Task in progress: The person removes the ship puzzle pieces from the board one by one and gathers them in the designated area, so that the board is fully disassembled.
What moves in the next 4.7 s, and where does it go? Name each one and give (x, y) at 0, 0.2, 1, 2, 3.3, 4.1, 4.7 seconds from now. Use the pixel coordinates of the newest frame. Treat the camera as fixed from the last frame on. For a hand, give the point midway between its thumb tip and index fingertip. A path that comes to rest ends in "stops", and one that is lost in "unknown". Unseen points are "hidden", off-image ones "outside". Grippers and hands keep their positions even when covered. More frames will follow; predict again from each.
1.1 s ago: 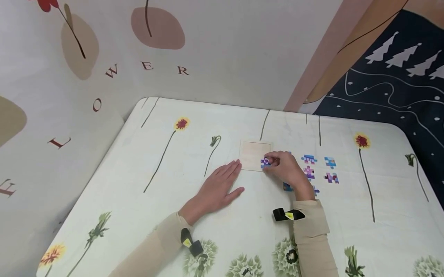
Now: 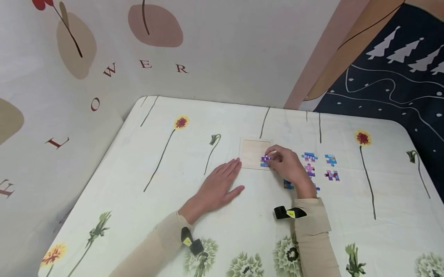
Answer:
purple and blue jigsaw piece: (265, 161) (265, 161) (265, 161) (274, 163) (320, 180) (337, 193) (337, 193)
right hand: (261, 158) (261, 158) (262, 158) (272, 160) (317, 177) (336, 190) (336, 190)

